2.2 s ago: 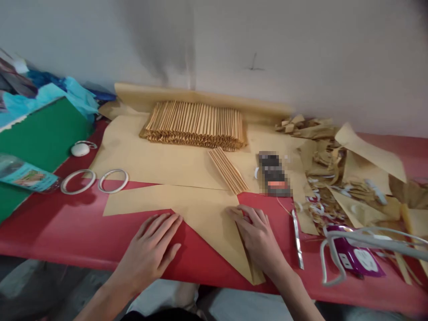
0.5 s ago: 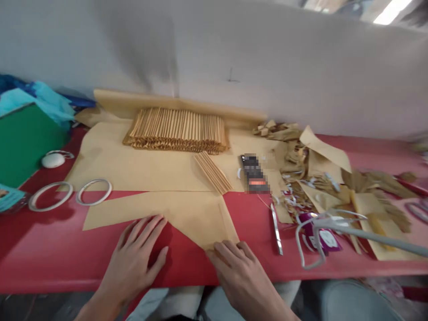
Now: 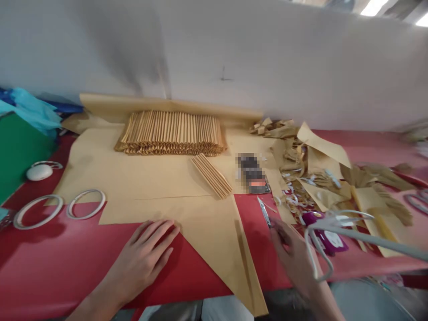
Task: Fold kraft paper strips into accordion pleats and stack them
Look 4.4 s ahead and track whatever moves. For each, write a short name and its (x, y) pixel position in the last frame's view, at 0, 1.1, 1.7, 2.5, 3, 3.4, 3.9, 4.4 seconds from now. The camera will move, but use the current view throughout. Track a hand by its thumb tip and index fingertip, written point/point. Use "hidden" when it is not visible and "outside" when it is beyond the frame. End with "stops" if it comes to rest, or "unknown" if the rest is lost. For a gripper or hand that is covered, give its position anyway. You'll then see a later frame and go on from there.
metal craft knife: hidden (183, 220) (180, 219) (181, 220) (182, 218) (184, 219) (188, 218) (194, 218)
left hand: (162, 247)/(175, 229) (170, 251)/(173, 228) (169, 250)/(173, 227) stops

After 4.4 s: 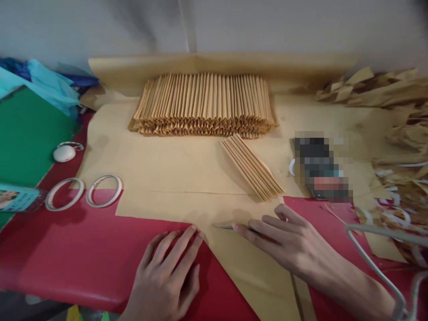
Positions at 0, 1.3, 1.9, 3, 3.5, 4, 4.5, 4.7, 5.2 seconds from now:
metal craft knife: (231, 227) (262, 231) (276, 233) (333, 236) (329, 288) (295, 238) (285, 235) stops
left hand: (193, 262)/(203, 236) (190, 259)/(203, 235) (189, 259)/(205, 234) (209, 262)/(216, 241) (270, 272)/(277, 241) (269, 273)/(275, 242) stops
right hand: (256, 234)/(237, 226) (301, 239)/(270, 228) (316, 241)/(286, 233) (360, 257)/(344, 238) (331, 298)/(320, 263) (327, 250)/(304, 244) (319, 244)/(287, 228) (319, 244)/(287, 228) (324, 248)/(287, 233)

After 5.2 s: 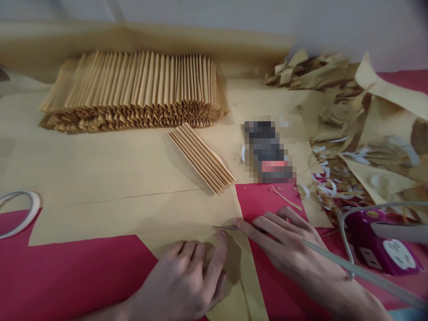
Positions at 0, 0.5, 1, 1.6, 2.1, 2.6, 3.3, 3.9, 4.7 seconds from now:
metal craft knife: (233, 227) (237, 226) (244, 225) (252, 225) (270, 259) (236, 239) (234, 238) (233, 237) (234, 245)
left hand: (220, 267)/(223, 238) (219, 266)/(223, 238) (219, 268)/(224, 237) (219, 268)/(225, 235) (217, 265)/(228, 233) stops
right hand: (267, 232)/(236, 223) (280, 234)/(242, 222) (283, 232)/(249, 221) (289, 232)/(258, 222) (274, 266)/(260, 230) (251, 285)/(223, 249) (247, 283)/(229, 243) (248, 285)/(225, 244) (247, 288)/(233, 247)

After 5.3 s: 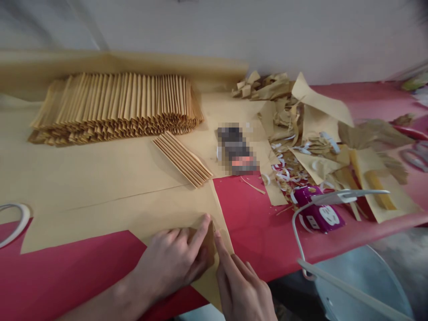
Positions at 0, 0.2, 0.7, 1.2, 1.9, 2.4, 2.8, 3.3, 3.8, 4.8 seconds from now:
metal craft knife: (215, 232) (215, 233) (217, 241) (219, 249) (222, 263) (249, 272) (258, 289) (222, 239) (223, 238) (225, 253)
triangular kraft paper piece: (206, 282) (206, 282) (206, 282) (206, 282) (206, 282) (209, 277) (208, 247) (205, 241) stops
L-shaped kraft paper strip: (127, 214) (127, 214) (127, 214) (127, 214) (127, 214) (127, 214) (132, 204) stops
left hand: (203, 247)/(208, 217) (201, 245)/(208, 217) (207, 249)/(208, 216) (211, 252)/(208, 216) (210, 251)/(208, 215) (211, 248)/(224, 219) (215, 234)/(227, 203) (221, 244)/(226, 202) unknown
right hand: (224, 266)/(208, 236) (226, 270)/(210, 241) (229, 279)/(213, 245) (229, 290)/(217, 252) (233, 311)/(221, 268) (258, 318)/(250, 277) (260, 301)/(250, 262) (235, 271)/(226, 239) (234, 271)/(224, 239) (238, 294)/(222, 255)

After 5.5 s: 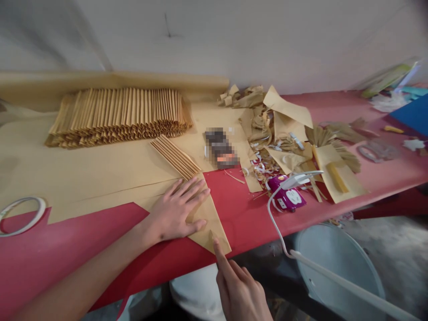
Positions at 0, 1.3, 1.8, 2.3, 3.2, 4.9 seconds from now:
metal craft knife: (214, 237) (254, 273) (250, 205) stops
triangular kraft paper piece: (197, 225) (197, 225) (189, 238) (187, 241) (185, 240) (7, 320)
L-shaped kraft paper strip: (133, 194) (133, 194) (129, 207) (135, 209) (135, 203) (145, 209)
right hand: (225, 271)/(212, 240) (249, 274)/(240, 240) (212, 209)/(199, 198) (186, 201)/(172, 196) (202, 204)/(174, 190) (156, 217)/(140, 214)

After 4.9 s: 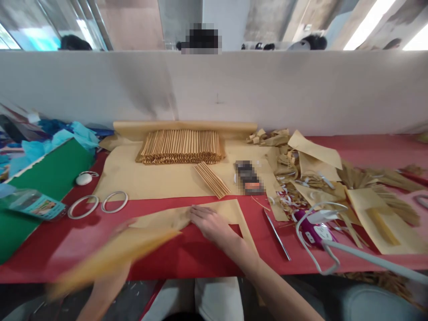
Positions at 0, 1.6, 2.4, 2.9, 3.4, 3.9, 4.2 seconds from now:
triangular kraft paper piece: (117, 257) (144, 206) stops
L-shaped kraft paper strip: (184, 216) (176, 189) (189, 191) (192, 193) (201, 191) (199, 195) (197, 200)
right hand: (196, 222)/(184, 217) (188, 190)/(182, 172) (181, 202)/(181, 178) (183, 201)/(182, 177) (195, 186)/(199, 189) (189, 189)/(193, 199) (187, 192)/(195, 204)

